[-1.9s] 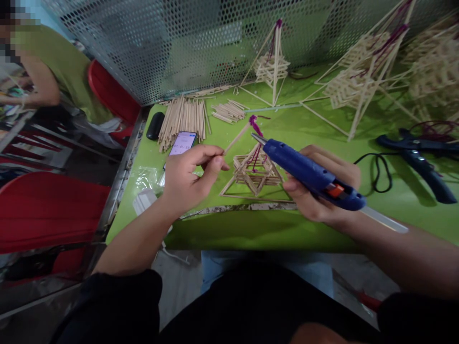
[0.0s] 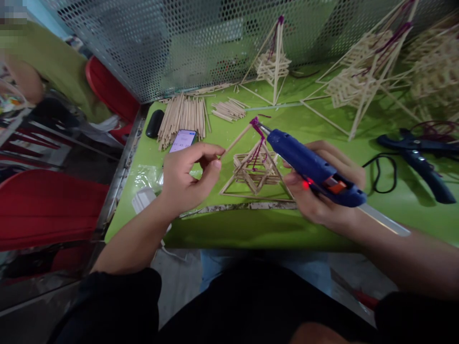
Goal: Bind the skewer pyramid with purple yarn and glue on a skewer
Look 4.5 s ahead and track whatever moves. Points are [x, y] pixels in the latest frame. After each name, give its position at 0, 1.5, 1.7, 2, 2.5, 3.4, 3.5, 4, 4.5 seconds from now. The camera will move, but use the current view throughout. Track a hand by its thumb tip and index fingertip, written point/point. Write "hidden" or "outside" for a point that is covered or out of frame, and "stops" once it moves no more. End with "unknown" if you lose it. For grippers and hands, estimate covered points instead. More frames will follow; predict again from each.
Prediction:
blue hot glue gun: [314, 167] hidden [346, 140] [346, 125] [334, 125] [348, 116] [350, 118] [347, 125] [343, 122]
wooden skewer tied with purple yarn: [236, 140] [214, 141] [218, 136] [227, 132] [230, 134] [225, 134] [224, 134] [224, 133] [229, 137]
left hand: [220, 159]/[227, 158] [199, 164]/[192, 145] [207, 153]/[199, 144] [210, 151]/[206, 148] [206, 154]/[209, 153] [200, 153]/[198, 148] [198, 152]/[195, 145] [195, 149]/[193, 143] [192, 146]/[203, 139]

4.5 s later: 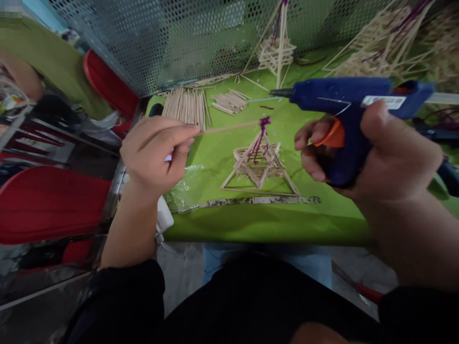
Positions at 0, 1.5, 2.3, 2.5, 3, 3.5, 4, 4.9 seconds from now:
blue hot glue gun: [353, 107] [348, 113] [375, 106] [371, 109] [368, 111] [367, 114] [361, 122] [366, 117]
wooden skewer tied with purple yarn: [228, 128] [227, 127] [226, 122] [227, 123] [227, 125] [227, 124] [230, 119] [229, 120]
right hand: [443, 65]/[324, 137] [360, 91]/[327, 139] outside/[346, 151] [393, 105]/[344, 156] [382, 112]/[346, 151] [373, 119]/[345, 154] [351, 130]/[341, 168] [367, 117]/[336, 157]

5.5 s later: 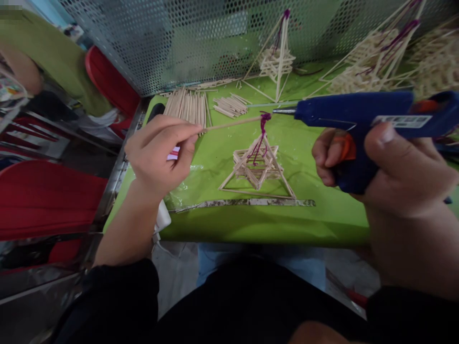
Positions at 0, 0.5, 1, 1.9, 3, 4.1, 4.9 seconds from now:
blue hot glue gun: [364, 118] [361, 123] [363, 120] [376, 121] [361, 128] [361, 128] [357, 132]
left hand: [198, 136]/[202, 128] [194, 134]/[207, 128] [197, 135]/[205, 125] [200, 136]/[206, 131] [195, 139]/[207, 132] [195, 139]/[206, 132] [197, 138]/[211, 133]
right hand: [364, 117]/[339, 158] [355, 126]/[334, 161] [359, 121]/[330, 158] [373, 131]/[349, 138] [351, 147]/[348, 164] [347, 149]/[348, 164] [346, 148]/[329, 155]

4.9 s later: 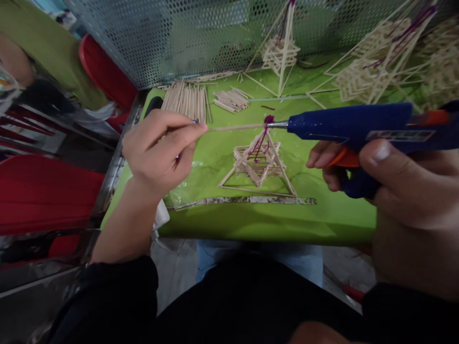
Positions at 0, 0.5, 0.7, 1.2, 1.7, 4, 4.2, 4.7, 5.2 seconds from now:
blue hot glue gun: [364, 129] [364, 129] [364, 128] [377, 123] [371, 128] hidden [364, 132] [371, 123] [379, 117]
wooden skewer tied with purple yarn: [235, 127] [234, 128] [234, 127] [234, 125] [234, 124] [233, 120] stops
left hand: [195, 134]/[210, 129] [196, 135]/[207, 129] [195, 132]/[205, 128] [196, 136]/[207, 126] [194, 135]/[203, 124] stops
right hand: [352, 146]/[333, 154] [352, 145]/[337, 156] [354, 144]/[335, 154] [369, 142]/[340, 154] [360, 151]/[338, 150] unknown

